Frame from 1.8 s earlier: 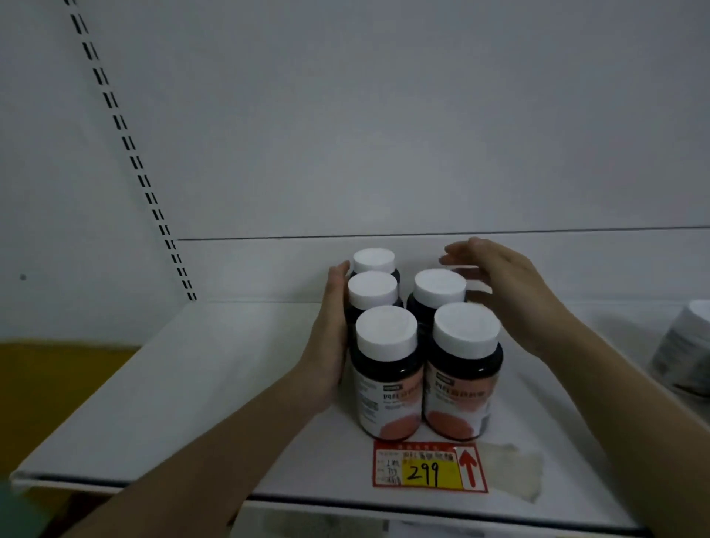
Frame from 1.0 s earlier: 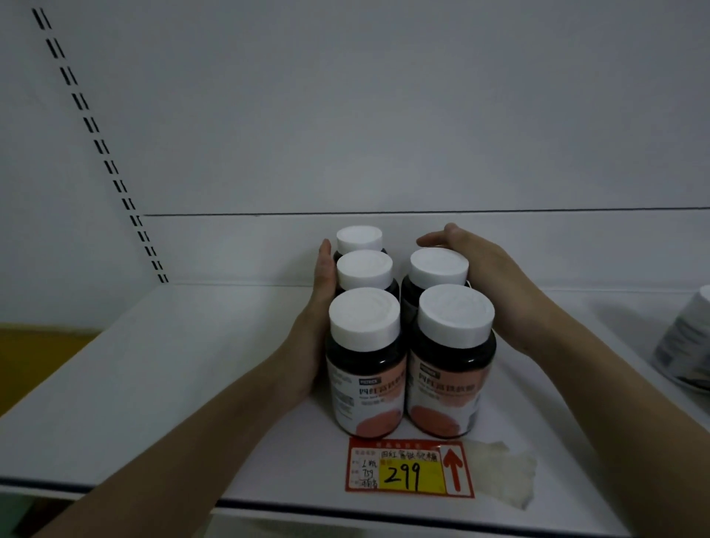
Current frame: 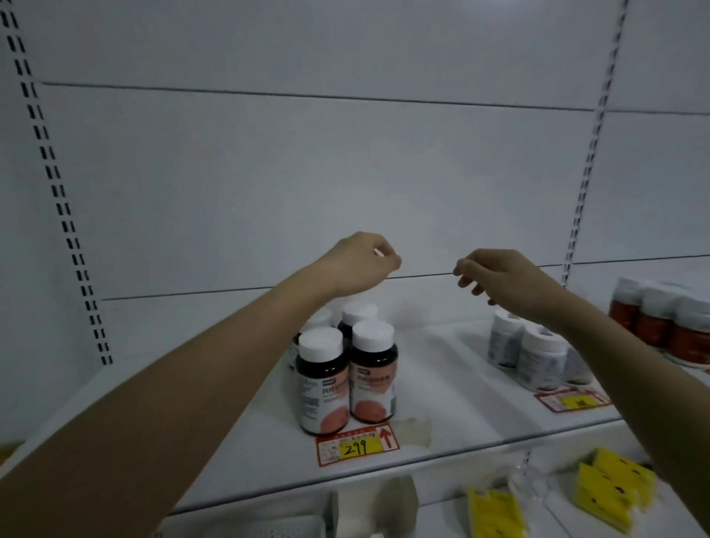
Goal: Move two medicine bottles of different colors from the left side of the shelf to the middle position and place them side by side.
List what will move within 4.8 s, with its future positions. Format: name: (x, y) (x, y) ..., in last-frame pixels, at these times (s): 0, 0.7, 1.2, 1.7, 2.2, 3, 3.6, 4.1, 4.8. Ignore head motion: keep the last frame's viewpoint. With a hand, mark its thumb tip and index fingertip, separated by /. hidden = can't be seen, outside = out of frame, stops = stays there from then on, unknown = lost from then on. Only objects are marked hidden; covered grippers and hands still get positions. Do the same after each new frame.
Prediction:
left hand: (400, 255)/(398, 259) outside outside outside outside outside outside outside outside
right hand: (461, 257)/(453, 275) outside outside outside outside outside outside outside outside

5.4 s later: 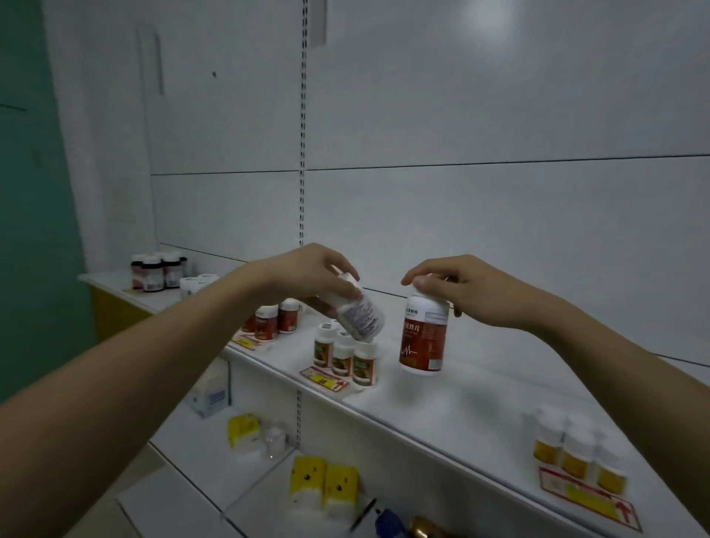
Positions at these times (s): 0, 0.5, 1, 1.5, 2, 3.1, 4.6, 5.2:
white medicine bottle with pale label: (358, 312) (226, 271) (244, 254) (276, 247) (277, 253) (209, 255) (180, 248) (219, 266)
white medicine bottle with red label: (424, 332) (282, 298) (296, 269) (313, 276) (302, 291) hidden hidden hidden
left hand: (358, 294)/(362, 282) (209, 279)/(233, 248) (244, 240)/(247, 230) (277, 236)/(277, 229) (280, 241)/(280, 242) (203, 264)/(213, 246) (164, 260)/(174, 277) (220, 295)/(227, 290)
right hand: (417, 275)/(402, 284) (288, 266)/(284, 258) (293, 243)/(293, 242) (307, 261)/(311, 254) (301, 283)/(300, 285) (205, 246)/(218, 242) (176, 236)/(182, 235) (217, 256)/(221, 253)

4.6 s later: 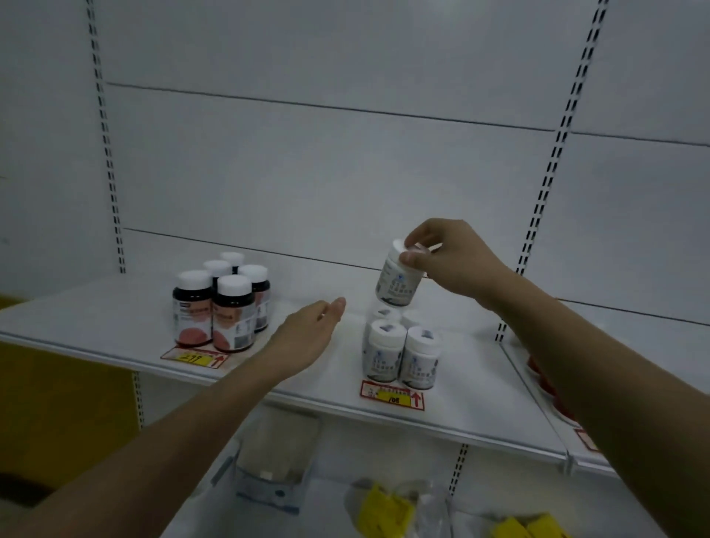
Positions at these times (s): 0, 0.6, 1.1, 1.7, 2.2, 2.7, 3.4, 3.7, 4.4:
white medicine bottle with pale label: (401, 273) (385, 287) (383, 301) stops
left hand: (342, 296)/(340, 324) (356, 332)/(347, 318) (369, 292)/(374, 287) (365, 301)/(369, 291) (368, 326)/(377, 296) (366, 325)/(371, 301) (368, 361)/(378, 320) (359, 345)/(364, 323) (375, 323)/(379, 317)
right hand: (401, 249)/(403, 243) (386, 270)/(387, 263) (383, 296)/(385, 294) (415, 293)/(409, 303) (426, 309)/(420, 319) (433, 295)/(426, 311) (447, 383)/(435, 355) (447, 385)/(433, 337) (420, 375)/(419, 338)

